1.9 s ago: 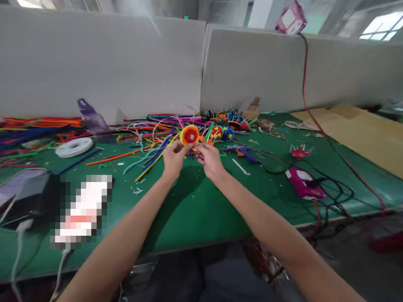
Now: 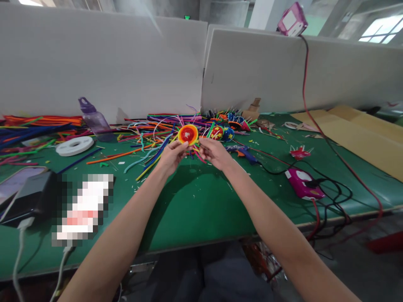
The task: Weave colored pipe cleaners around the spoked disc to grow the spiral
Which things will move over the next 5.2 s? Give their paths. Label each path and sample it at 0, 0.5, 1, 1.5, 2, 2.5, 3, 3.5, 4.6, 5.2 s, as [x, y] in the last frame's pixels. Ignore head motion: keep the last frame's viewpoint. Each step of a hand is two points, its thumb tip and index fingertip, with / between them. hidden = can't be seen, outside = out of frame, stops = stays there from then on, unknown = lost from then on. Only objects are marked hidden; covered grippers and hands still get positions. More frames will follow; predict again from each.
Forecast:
red, orange and yellow woven spoked disc: [188, 134] [187, 135] [188, 135] [187, 137] [189, 138] [191, 141] [184, 135] [188, 137] [190, 141] [190, 142]
left hand: [190, 143]/[186, 144] [190, 143]/[187, 143] [191, 144]/[188, 144] [190, 143]/[186, 146] [193, 145]/[188, 147] [191, 152]/[190, 150] [187, 143]/[183, 143] [190, 146]/[187, 145] [191, 147]/[189, 147] [190, 150]/[188, 148]
right hand: [197, 138]/[201, 146] [197, 142]/[196, 145] [196, 145]/[197, 148] [194, 147]/[195, 146] [197, 145]/[196, 147] [195, 153]/[197, 154] [196, 145]/[193, 143] [197, 147]/[192, 146] [197, 148]/[197, 149] [193, 150]/[194, 154]

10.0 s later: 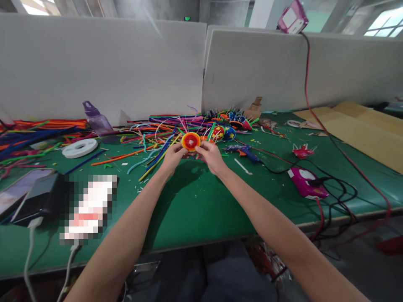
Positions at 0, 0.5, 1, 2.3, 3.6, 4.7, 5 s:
left hand: [191, 150]/[191, 149] [192, 146]/[190, 149] [194, 149]/[191, 152] [188, 141]/[187, 143] [191, 143]/[190, 145] [189, 143]/[187, 144] [192, 146]/[188, 149]
right hand: [193, 146]/[195, 148] [196, 145]/[197, 144] [199, 142]/[201, 142] [200, 143]/[202, 141] [195, 143]/[196, 145] [196, 148]/[197, 150] [194, 150]/[196, 149]

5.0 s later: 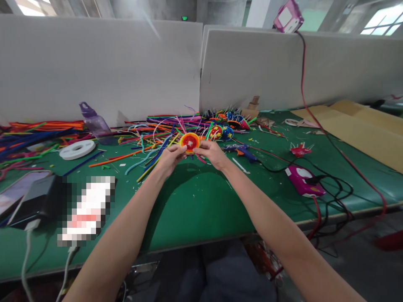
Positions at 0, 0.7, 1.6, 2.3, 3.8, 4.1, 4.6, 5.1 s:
red, orange and yellow woven spoked disc: [190, 143] [190, 140] [167, 131] [168, 132] [161, 131] [163, 131] [162, 130] [176, 129]
green pipe cleaner: hidden hidden hidden hidden [186, 131] [188, 137] [190, 138] [197, 140]
left hand: [189, 147]/[186, 149] [188, 143]/[187, 146] [166, 134]/[168, 138] [167, 135]/[168, 138] [163, 135]/[163, 139] [164, 138]/[164, 139] [167, 136]/[164, 138] [179, 138]/[177, 137]
right hand: [191, 150]/[193, 149] [194, 146]/[196, 147] [216, 129]/[212, 134] [214, 138]/[208, 131] [218, 137]/[210, 134] [214, 140]/[206, 140] [214, 140]/[207, 141] [196, 144]/[194, 137]

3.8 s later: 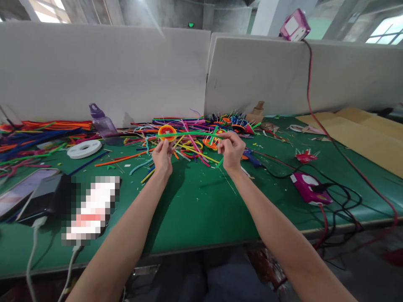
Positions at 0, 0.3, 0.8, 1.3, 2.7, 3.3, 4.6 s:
red, orange and yellow woven spoked disc: [167, 133] [169, 133] [168, 132] [182, 132] [189, 136] [195, 139] [203, 135]
green pipe cleaner: [192, 134] [194, 140] [196, 141] [203, 143] [221, 151] [210, 135] [214, 130]
left hand: [169, 138]/[169, 141] [170, 140]/[170, 142] [173, 138]/[170, 140] [184, 141]/[183, 140] [193, 148]/[189, 143] [194, 147]/[194, 148] [186, 141]/[188, 143]
right hand: [224, 141]/[216, 138] [219, 143]/[212, 144] [219, 143]/[212, 144] [201, 147]/[199, 140] [200, 149]/[198, 150] [207, 140]/[207, 146] [205, 139]/[212, 146]

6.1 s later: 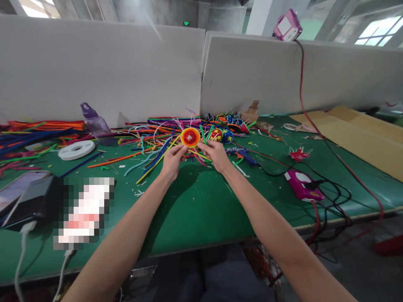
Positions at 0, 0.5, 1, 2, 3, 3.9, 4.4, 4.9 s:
red, orange and yellow woven spoked disc: [190, 138] [190, 141] [190, 141] [181, 135] [186, 137] [186, 138] [187, 140] [192, 148]
green pipe cleaner: [203, 134] [200, 137] [201, 138] [228, 145] [226, 148] [228, 151] [222, 142] [218, 148]
left hand: [190, 147]/[190, 146] [188, 150]/[188, 150] [187, 150]/[187, 150] [182, 142]/[180, 145] [188, 144]/[185, 148] [192, 148]/[187, 152] [191, 151]/[188, 154] [191, 160]/[190, 161]
right hand: [197, 144]/[199, 147] [193, 146]/[200, 152] [193, 146]/[200, 152] [204, 139]/[197, 135] [197, 146]/[196, 149] [197, 145]/[195, 147] [206, 138]/[205, 139] [208, 142]/[208, 142]

